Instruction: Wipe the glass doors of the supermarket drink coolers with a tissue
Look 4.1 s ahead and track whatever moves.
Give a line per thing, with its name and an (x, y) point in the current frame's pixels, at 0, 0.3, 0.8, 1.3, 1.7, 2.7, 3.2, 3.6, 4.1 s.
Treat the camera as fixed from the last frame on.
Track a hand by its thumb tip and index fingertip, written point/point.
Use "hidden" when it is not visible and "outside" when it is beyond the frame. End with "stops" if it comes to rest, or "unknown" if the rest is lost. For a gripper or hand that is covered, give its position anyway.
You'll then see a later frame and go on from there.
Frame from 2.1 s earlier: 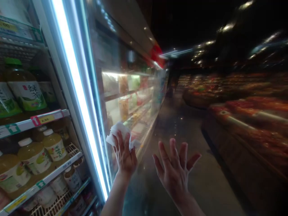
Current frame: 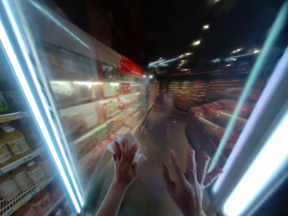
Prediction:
white tissue: (126, 148) (109, 134) (90, 132) (76, 112) (85, 104) (156, 110) (117, 94) (84, 95) (71, 108)
left hand: (133, 153)/(134, 140) (118, 144)/(113, 132) (99, 137)/(93, 126) (88, 125)/(81, 113) (96, 119)/(90, 106) (161, 124)/(172, 106) (127, 114)/(128, 97) (95, 112)/(92, 99) (80, 114)/(77, 102)
right hand: (165, 157)/(174, 146) (149, 147)/(154, 134) (114, 133)/(111, 120) (95, 124)/(90, 110) (106, 119)/(102, 103) (173, 122)/(182, 100) (144, 112)/(152, 90) (105, 110)/(104, 92) (88, 117)/(86, 101)

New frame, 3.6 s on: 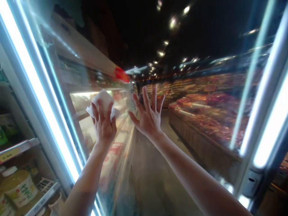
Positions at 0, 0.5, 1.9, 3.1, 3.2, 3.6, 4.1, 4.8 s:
white tissue: (103, 106) (85, 123) (191, 132) (100, 147) (97, 155) (100, 160) (141, 172) (179, 145)
left hand: (115, 122)/(112, 108) (97, 128)/(91, 115) (192, 154)/(208, 140) (113, 161)/(108, 150) (109, 163)/(103, 152) (112, 166)/(106, 156) (146, 172)/(147, 160) (185, 155)/(191, 141)
right hand: (130, 117)/(132, 99) (109, 128)/(107, 112) (201, 152)/(217, 137) (126, 160)/(125, 148) (121, 163)/(118, 151) (125, 168)/(121, 157) (162, 170)/(167, 157) (200, 155)/(215, 142)

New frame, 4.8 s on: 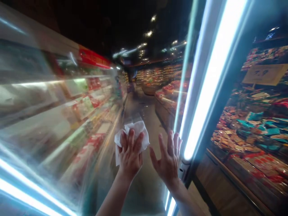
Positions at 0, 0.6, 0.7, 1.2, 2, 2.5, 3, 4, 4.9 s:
white tissue: (132, 139) (85, 130) (77, 127) (49, 144) (37, 107) (65, 58) (123, 69) (16, 63) outside
left hand: (139, 148)/(140, 135) (98, 142)/(91, 131) (91, 142)/(83, 129) (60, 144)/(49, 133) (58, 112)/(37, 94) (93, 86)/(83, 57) (131, 75)/(137, 40) (51, 86)/(28, 58) (11, 96)/outside
right hand: (151, 147)/(160, 135) (119, 137)/(117, 124) (112, 134)/(110, 120) (71, 128)/(54, 113) (82, 106)/(60, 83) (123, 85)/(115, 48) (141, 79)/(142, 40) (94, 77)/(79, 46) (24, 81)/outside

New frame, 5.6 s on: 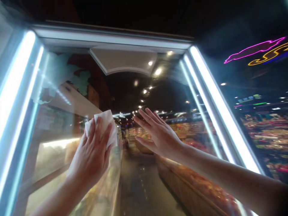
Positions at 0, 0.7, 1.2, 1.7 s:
white tissue: (102, 130) (155, 111) (160, 117) (141, 172)
left hand: (109, 136)/(111, 116) (164, 117)/(163, 101) (169, 137)/(172, 118) (145, 184)/(150, 158)
right hand: (136, 130)/(133, 111) (175, 123)/(172, 106) (182, 133)/(182, 114) (178, 174)/(188, 151)

